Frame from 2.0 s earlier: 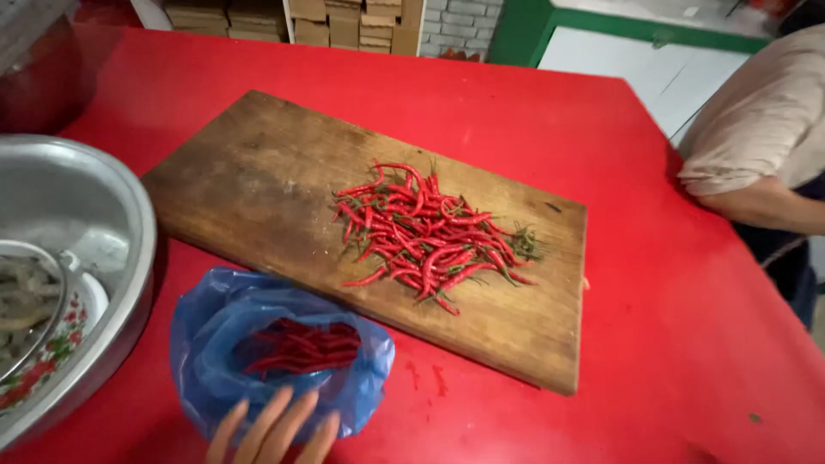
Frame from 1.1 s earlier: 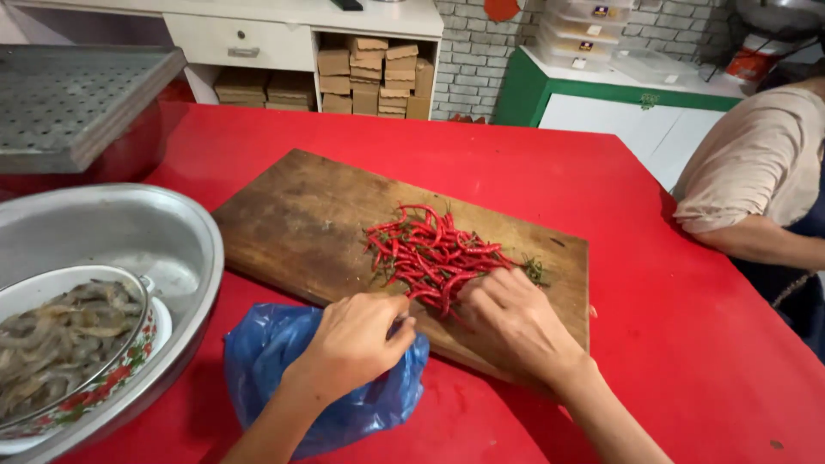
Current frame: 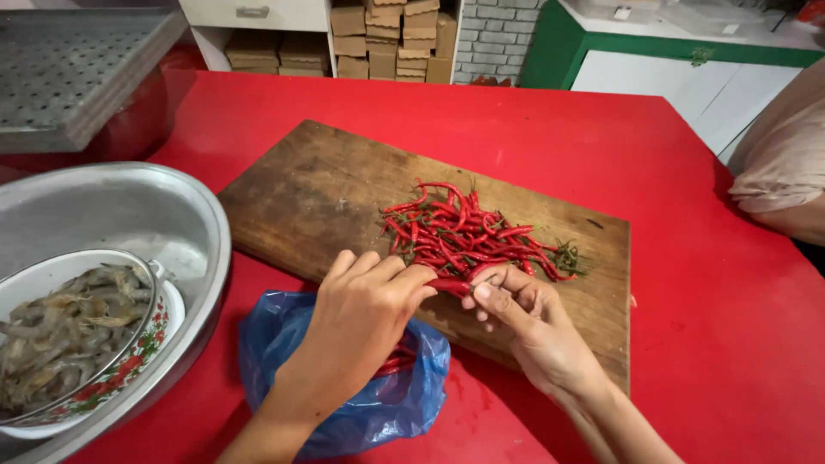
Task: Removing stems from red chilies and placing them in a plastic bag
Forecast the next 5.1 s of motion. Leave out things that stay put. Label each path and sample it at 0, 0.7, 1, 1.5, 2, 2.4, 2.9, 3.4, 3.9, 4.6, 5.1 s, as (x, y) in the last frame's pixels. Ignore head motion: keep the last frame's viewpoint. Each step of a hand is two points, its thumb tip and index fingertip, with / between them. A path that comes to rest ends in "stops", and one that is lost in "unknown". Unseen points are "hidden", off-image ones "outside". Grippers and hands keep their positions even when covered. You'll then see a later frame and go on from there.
red chili: (446, 285) (466, 285) (472, 295) (404, 344) hidden hidden hidden hidden hidden hidden hidden
red chili: hidden hidden hidden hidden hidden hidden (449, 270) (453, 286) (413, 289) hidden hidden
left hand: (434, 291)/(430, 279) (451, 293)/(451, 286) (456, 299)/(458, 290) (404, 349)/(402, 344) (399, 349)/(379, 342) (462, 305)/(439, 274) (437, 284)/(435, 280) (436, 289)/(442, 278) (399, 299)/(398, 303) (386, 349)/(370, 342) (445, 304)/(446, 287)
right hand: (479, 291)/(472, 291) (497, 296)/(492, 287) (504, 310)/(503, 309) (537, 278)/(533, 257) (487, 292)/(473, 256) (454, 308)/(465, 278) (485, 282)/(485, 257) (488, 297)/(489, 301) (562, 274)/(558, 281) (572, 252)/(560, 246) (482, 295)/(496, 278)

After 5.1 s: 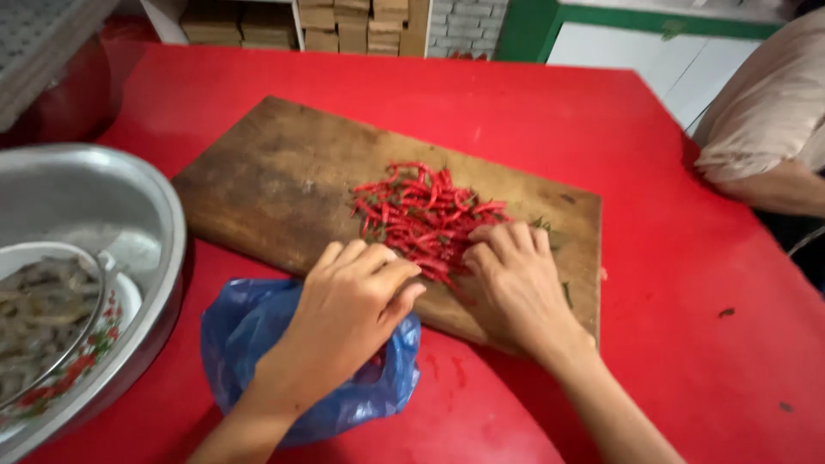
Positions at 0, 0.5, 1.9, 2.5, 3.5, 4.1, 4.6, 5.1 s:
long thin red chili: hidden hidden hidden hidden (451, 269) (396, 238) (385, 227) (388, 320)
left hand: (417, 289)/(418, 273) (435, 291)/(429, 287) (403, 282)/(395, 286) (427, 273)/(421, 268) (447, 303)/(453, 259) (402, 242)/(412, 246) (399, 246)/(402, 265) (395, 370)/(372, 353)
right hand: (456, 278)/(471, 260) (464, 282)/(452, 277) (448, 286)/(451, 271) (460, 275)/(456, 269) (480, 291)/(487, 283) (454, 282)/(450, 259) (480, 255)/(473, 252) (471, 274)/(469, 275)

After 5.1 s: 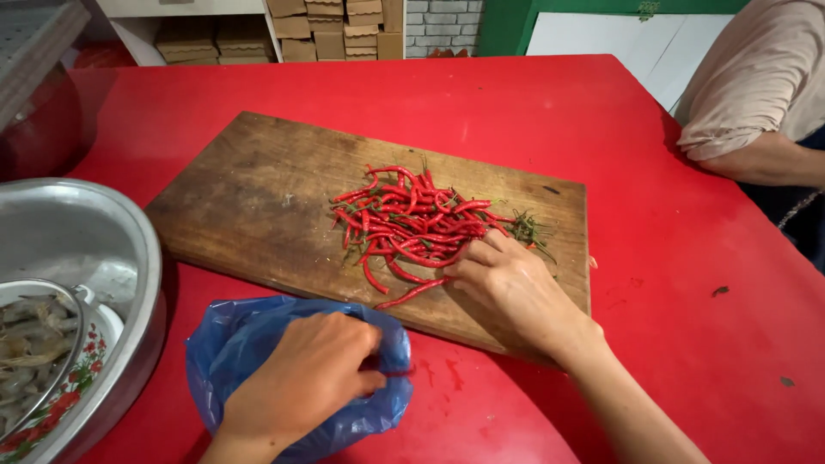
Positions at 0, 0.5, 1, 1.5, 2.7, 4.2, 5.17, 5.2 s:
long thin red chili: (370, 332) (384, 404) stops
long red chili: (412, 293) (388, 269) (369, 256) (354, 241) hidden hidden hidden hidden
curved red chili: hidden hidden hidden hidden (481, 219) (337, 349) hidden hidden
left hand: (384, 379)/(358, 365) (423, 287)/(420, 292) (390, 260)/(406, 259) (361, 242)/(376, 260) (464, 268)/(456, 235) (333, 363)/(320, 371) (440, 282)/(430, 261) (441, 275)/(430, 271)
right hand: (450, 277)/(450, 277) (435, 293)/(436, 292) (441, 288)/(439, 289) (447, 314)/(430, 320) (515, 227)/(514, 225) (510, 272)/(492, 279) (505, 240)/(508, 250) (496, 249)/(500, 260)

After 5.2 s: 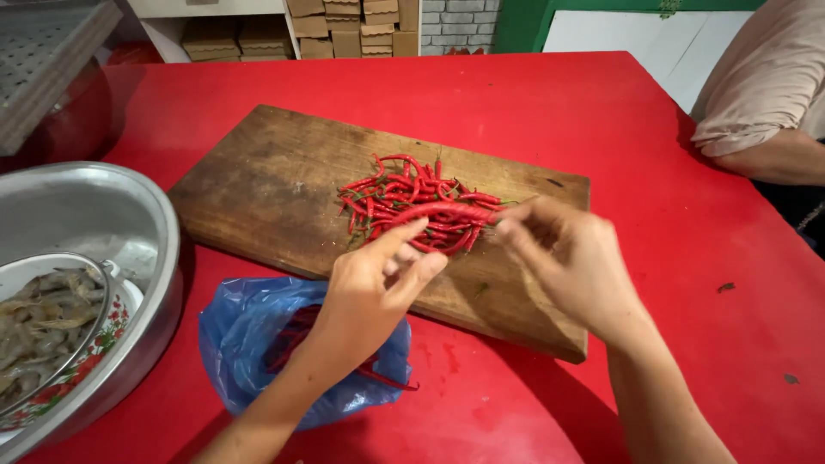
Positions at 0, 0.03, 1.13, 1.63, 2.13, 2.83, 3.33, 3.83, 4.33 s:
long red chili: (432, 210) (424, 212) (360, 348) (359, 339) hidden hidden hidden hidden hidden
red chili: hidden hidden hidden hidden (480, 234) (460, 208) (426, 222) (442, 240) (397, 300)
left hand: (437, 263)/(428, 244) (438, 257)/(428, 253) (342, 365)/(333, 355) (311, 342)/(319, 337) (387, 323)/(366, 322) (468, 231)/(462, 219) (436, 220)/(442, 224) (441, 234)/(454, 236) (410, 331)/(406, 347)
right hand: (502, 225)/(505, 236) (492, 233)/(496, 245) (517, 241)/(521, 238) (457, 256)/(484, 260) (479, 248)/(494, 257) (480, 244)/(481, 222) (466, 252)/(463, 248) (466, 265)/(466, 266) (520, 218)/(522, 234)

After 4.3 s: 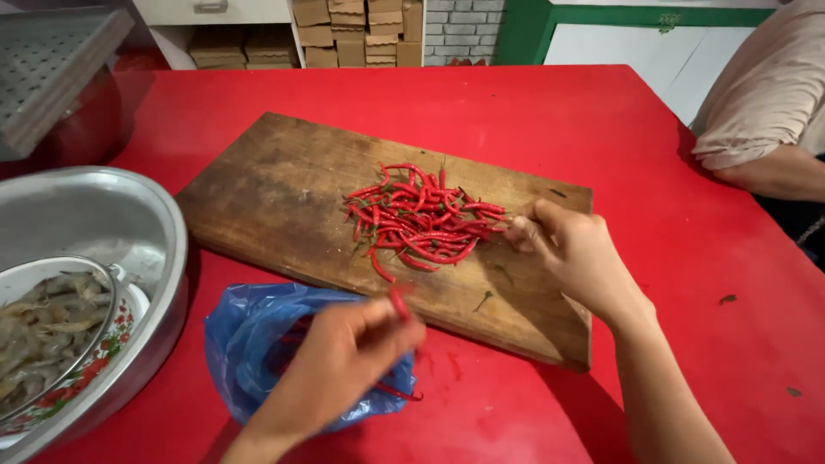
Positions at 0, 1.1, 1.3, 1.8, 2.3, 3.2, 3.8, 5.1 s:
red chili: hidden (431, 247) (448, 248) (446, 244) (369, 319) hidden hidden hidden
left hand: (412, 337)/(408, 353) (422, 292)/(404, 249) (442, 258)/(432, 258) (437, 252)/(444, 236) (357, 331)/(359, 323) (437, 254)/(429, 229) (445, 229)/(439, 223) (432, 283)/(425, 258)
right hand: (520, 227)/(523, 242) (464, 251)/(451, 236) (464, 259)/(472, 238) (462, 262)/(464, 261) (514, 247)/(513, 242) (484, 221)/(478, 211) (485, 219)/(483, 212) (466, 244)/(454, 239)

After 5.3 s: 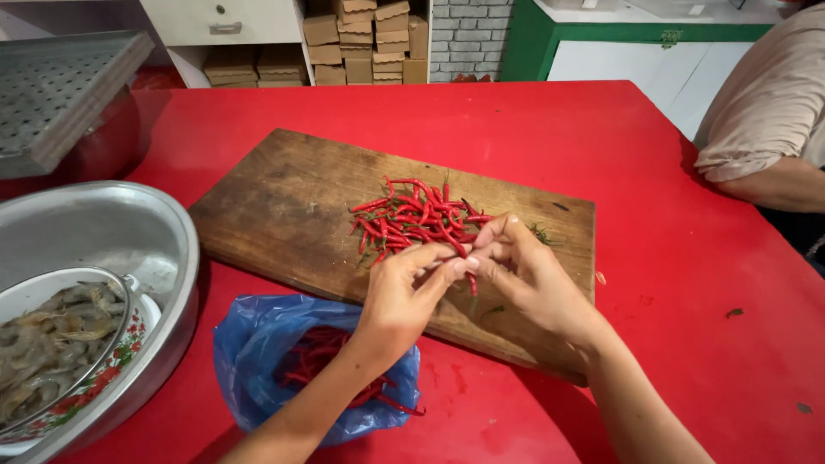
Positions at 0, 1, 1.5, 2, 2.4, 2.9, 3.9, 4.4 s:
long red chili: (452, 241) (415, 245) (407, 241) (360, 347) hidden hidden hidden hidden
red chili: hidden hidden hidden hidden (417, 263) (478, 255) hidden hidden
dark red chili: hidden hidden hidden hidden hidden hidden (445, 230) (451, 245)
curved red chili: hidden hidden hidden hidden hidden (515, 288) (479, 280) (479, 280)
left hand: (467, 266)/(469, 258) (424, 247)/(424, 247) (416, 244)/(417, 244) (347, 365)/(345, 355) (381, 361)/(367, 356) (462, 277)/(461, 259) (427, 243)/(432, 239) (436, 254)/(442, 248)
right hand: (471, 265)/(473, 244) (454, 273)/(445, 279) (484, 285)/(472, 292) (518, 270)/(500, 267) (450, 274)/(454, 271) (510, 237)/(506, 232) (486, 249)/(483, 235) (477, 246)/(478, 242)

